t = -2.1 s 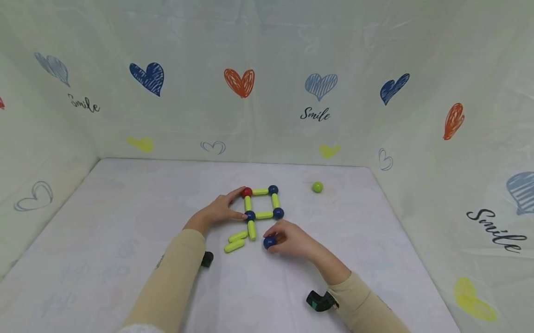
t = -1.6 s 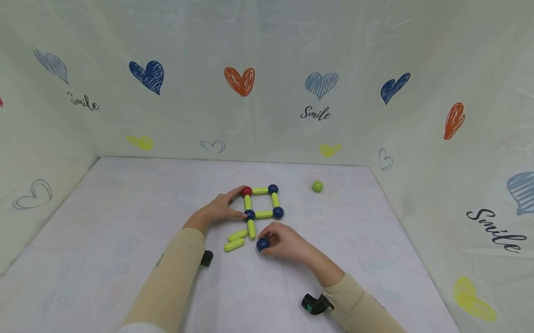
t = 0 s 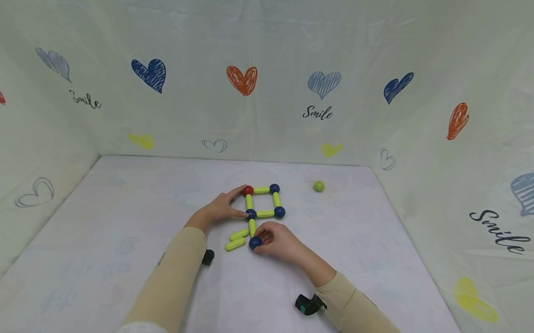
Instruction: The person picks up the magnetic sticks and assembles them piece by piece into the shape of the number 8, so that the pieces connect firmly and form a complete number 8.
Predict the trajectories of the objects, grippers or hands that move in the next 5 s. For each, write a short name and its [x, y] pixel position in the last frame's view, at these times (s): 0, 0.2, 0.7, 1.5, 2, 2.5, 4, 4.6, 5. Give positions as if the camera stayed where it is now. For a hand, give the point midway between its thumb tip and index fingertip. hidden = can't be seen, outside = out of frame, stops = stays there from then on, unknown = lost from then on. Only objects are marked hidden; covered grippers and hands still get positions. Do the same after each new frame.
lime green magnetic stick: [235, 244] [235, 244] [235, 244] [235, 244] [235, 244] [235, 244] [253, 235] [267, 233] [273, 233]
right hand: [251, 247] [251, 247] [249, 243] [238, 245] [237, 246] [237, 246] [254, 238] [269, 235] [276, 235]

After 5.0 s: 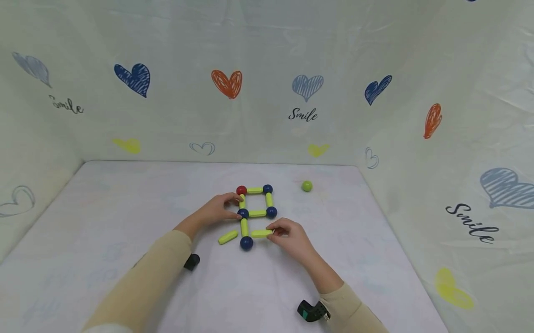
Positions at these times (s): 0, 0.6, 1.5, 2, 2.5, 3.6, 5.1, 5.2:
right hand: [264, 235] [268, 237] [265, 241] [265, 240] [271, 233] [298, 191] [304, 191] [304, 192]

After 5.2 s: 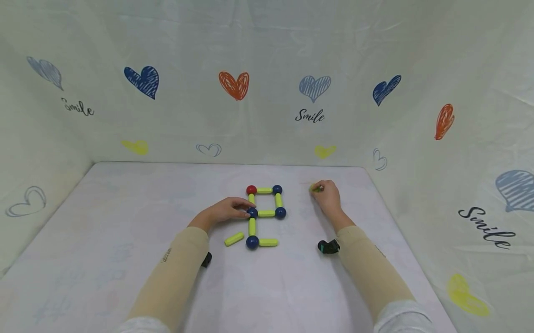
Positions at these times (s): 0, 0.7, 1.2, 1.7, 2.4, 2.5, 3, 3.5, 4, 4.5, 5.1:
lime green magnetic ball: [315, 189] [311, 191] [306, 198] [300, 210] [295, 224] [294, 227] [291, 232] [288, 235] [285, 238] stops
right hand: [311, 194] [307, 190] [300, 199] [294, 211] [288, 226] [287, 229] [283, 237] [277, 242] [273, 244] stops

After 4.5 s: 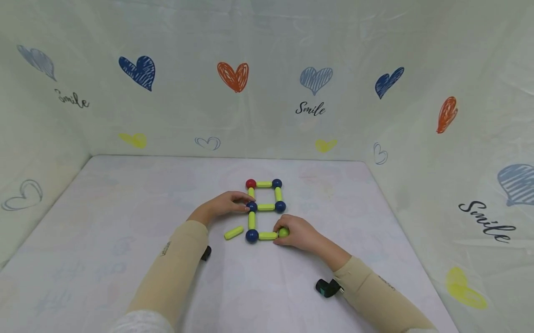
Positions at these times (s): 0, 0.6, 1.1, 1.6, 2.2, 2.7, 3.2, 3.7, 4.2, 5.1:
right hand: [271, 240] [271, 239] [272, 238] [272, 239] [269, 229] [254, 232] [242, 231] [237, 232] [232, 234] [232, 238]

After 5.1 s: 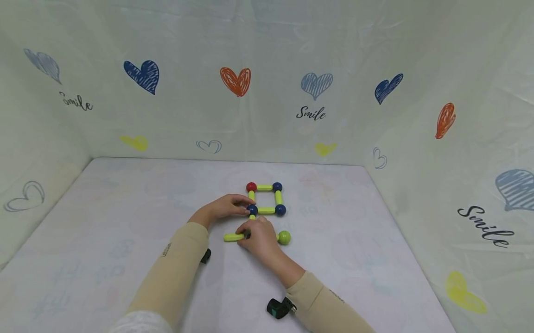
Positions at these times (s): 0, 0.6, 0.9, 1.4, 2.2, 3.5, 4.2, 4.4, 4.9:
lime green magnetic stick: [234, 238] [241, 231] [251, 227] [263, 220] [281, 213] [284, 220] stops
right hand: [232, 240] [239, 234] [248, 229] [263, 222] [281, 213] [280, 213] stops

